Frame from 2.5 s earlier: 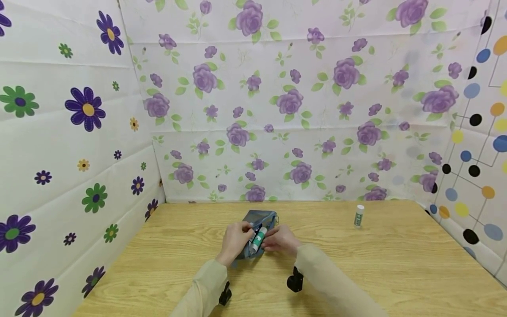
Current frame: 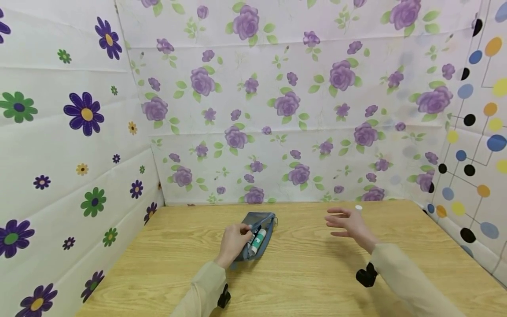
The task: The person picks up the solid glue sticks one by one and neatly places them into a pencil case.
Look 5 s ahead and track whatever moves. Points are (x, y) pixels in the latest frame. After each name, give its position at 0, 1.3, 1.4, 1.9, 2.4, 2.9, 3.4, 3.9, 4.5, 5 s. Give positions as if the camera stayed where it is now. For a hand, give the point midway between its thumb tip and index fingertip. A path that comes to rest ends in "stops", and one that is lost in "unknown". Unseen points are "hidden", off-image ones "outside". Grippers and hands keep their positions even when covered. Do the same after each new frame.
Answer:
green and white glue stick: (358, 210) (358, 210) (358, 210) (358, 210) (358, 210) (358, 216) (357, 215) (356, 214) (343, 214) (337, 216)
right hand: (323, 212) (363, 201) (363, 202) (358, 203) (355, 206) (353, 207) (352, 209) (351, 206) (342, 205) (336, 207)

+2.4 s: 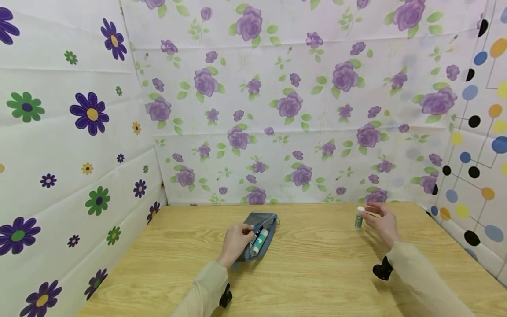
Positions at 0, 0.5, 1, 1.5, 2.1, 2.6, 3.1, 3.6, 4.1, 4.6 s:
green and white glue stick: (359, 217) (360, 217) (359, 217) (359, 215) (346, 215) (340, 217) (334, 223) (322, 224) (309, 222) (296, 222)
right hand: (358, 207) (355, 208) (354, 210) (353, 207) (345, 206) (338, 208) (333, 212) (322, 214) (310, 212) (297, 213)

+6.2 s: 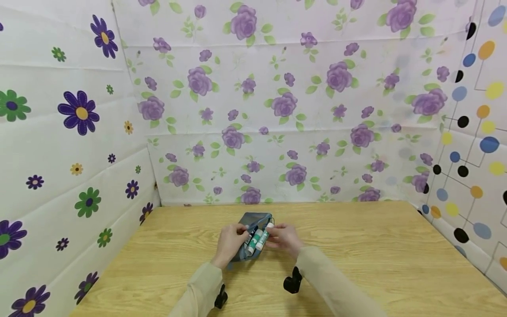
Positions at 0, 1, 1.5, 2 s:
right hand: (266, 226) (260, 236) (258, 238) unknown

